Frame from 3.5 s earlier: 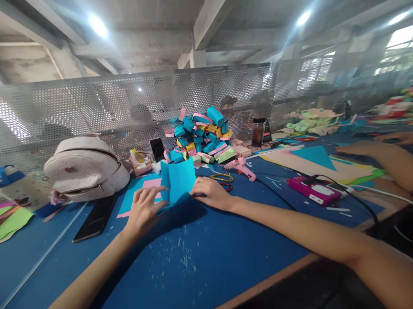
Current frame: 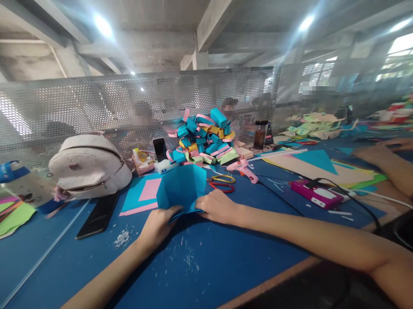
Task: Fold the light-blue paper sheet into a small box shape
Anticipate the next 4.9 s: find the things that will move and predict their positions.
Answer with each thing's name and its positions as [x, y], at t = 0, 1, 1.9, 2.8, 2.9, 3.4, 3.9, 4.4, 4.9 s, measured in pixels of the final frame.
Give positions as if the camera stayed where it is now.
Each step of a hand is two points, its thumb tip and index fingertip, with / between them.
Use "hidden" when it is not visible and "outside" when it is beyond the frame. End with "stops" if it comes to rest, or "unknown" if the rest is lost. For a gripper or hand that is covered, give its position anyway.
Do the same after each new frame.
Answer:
light-blue paper sheet: [181, 189] [176, 177] [175, 182] [177, 184] stops
left hand: [176, 214]/[183, 208] [167, 193]/[174, 187] [169, 198]/[174, 195] [169, 201]/[172, 194] [169, 201]/[172, 194] [171, 201]/[172, 194] [170, 201]/[172, 197] [168, 202]/[171, 203] [175, 202]/[179, 201]

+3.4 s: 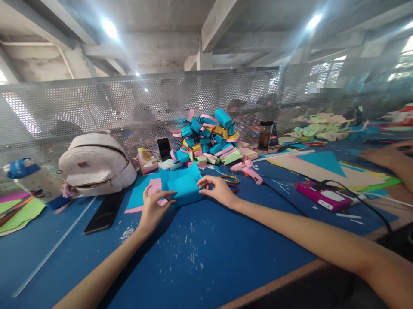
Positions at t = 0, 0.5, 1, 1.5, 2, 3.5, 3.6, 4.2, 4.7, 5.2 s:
light-blue paper sheet: [181, 184] [181, 183] [182, 184] [182, 183] [180, 184] [180, 188] [179, 187] [180, 187] [180, 191] [180, 192]
left hand: [175, 199]/[176, 192] [175, 199]/[177, 195] [173, 200]/[175, 201] [179, 200]/[183, 200] [179, 200]/[181, 203] [179, 207]/[183, 209] [177, 208]/[181, 210] [177, 209]/[181, 207] [178, 211]/[180, 209] [180, 210]/[175, 206]
right hand: [198, 190]/[197, 186] [199, 191]/[198, 190] [200, 192]/[198, 193] [196, 197]/[194, 195] [195, 196]/[193, 195] [191, 204]/[195, 205] [192, 203]/[196, 206] [192, 204]/[192, 206] [195, 208]/[191, 205] [196, 209]/[196, 203]

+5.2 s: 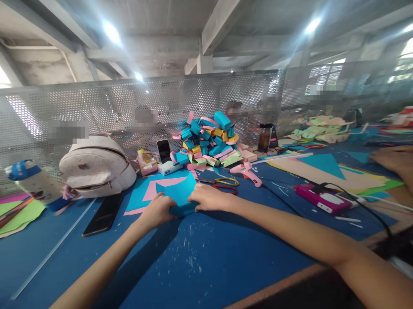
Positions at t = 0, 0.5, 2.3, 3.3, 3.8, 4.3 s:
light-blue paper sheet: [179, 195] [180, 197] [181, 199] [181, 201] [185, 200] [186, 201]
left hand: [179, 213]/[174, 209] [172, 221]/[173, 213] [178, 209]/[177, 204] [176, 221]/[170, 213] [165, 215]/[174, 223] [190, 224]/[194, 216]
right hand: [195, 212]/[195, 205] [198, 213]/[200, 207] [190, 216]/[189, 201] [195, 215]/[203, 200] [199, 215]/[201, 215] [194, 227]/[199, 221]

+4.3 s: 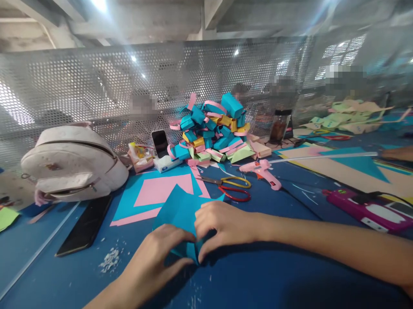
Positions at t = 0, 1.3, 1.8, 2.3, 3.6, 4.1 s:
light-blue paper sheet: [185, 219] [224, 259] [228, 275] [223, 271] [186, 247] [183, 210]
left hand: [191, 256]/[196, 243] [189, 264]/[183, 275] [188, 270]/[179, 284] [184, 263]/[178, 285] [190, 267]/[179, 279] [188, 229]/[182, 235]
right hand: [198, 262]/[204, 249] [200, 211]/[193, 201] [207, 220]/[207, 219] [204, 218]/[204, 219] outside/[208, 279] [201, 224]/[209, 223]

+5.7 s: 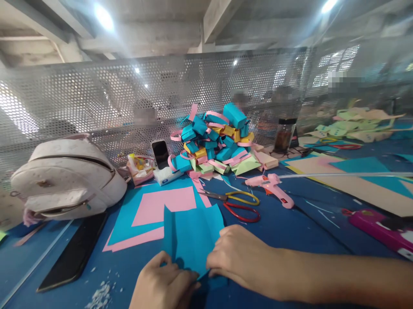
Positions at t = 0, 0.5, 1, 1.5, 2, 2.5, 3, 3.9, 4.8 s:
light-blue paper sheet: [192, 241] [193, 242] [191, 243] [189, 251] [186, 249] [183, 250] [187, 241] [188, 244] [187, 253]
left hand: [197, 275]/[198, 280] [191, 281]/[193, 302] [190, 283]/[181, 308] [186, 285]/outside [192, 283]/[181, 308] [185, 281]/outside [188, 283]/[194, 306] [184, 299]/[194, 297] [174, 275]/[184, 278]
right hand: [211, 272]/[221, 273] [204, 284]/[209, 279] [214, 294]/[218, 284] [225, 291]/[229, 292] [230, 291]/[230, 293] [227, 288]/[230, 293] [216, 298]/[215, 295] [213, 300]/[216, 290] [222, 300]/[222, 281]

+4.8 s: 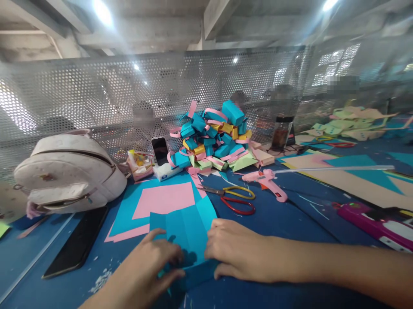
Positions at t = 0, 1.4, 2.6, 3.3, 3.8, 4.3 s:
light-blue paper sheet: [185, 240] [185, 243] [184, 236] [187, 226] [184, 205] [196, 211]
left hand: [173, 260]/[182, 262] [148, 209]/[151, 196] [180, 289]/[184, 281] [177, 266]/[183, 265] unknown
right hand: [217, 281]/[217, 265] [217, 281]/[219, 266] [200, 282]/[206, 269] [213, 248]/[219, 247] [213, 218]/[217, 228] [206, 254]/[199, 255]

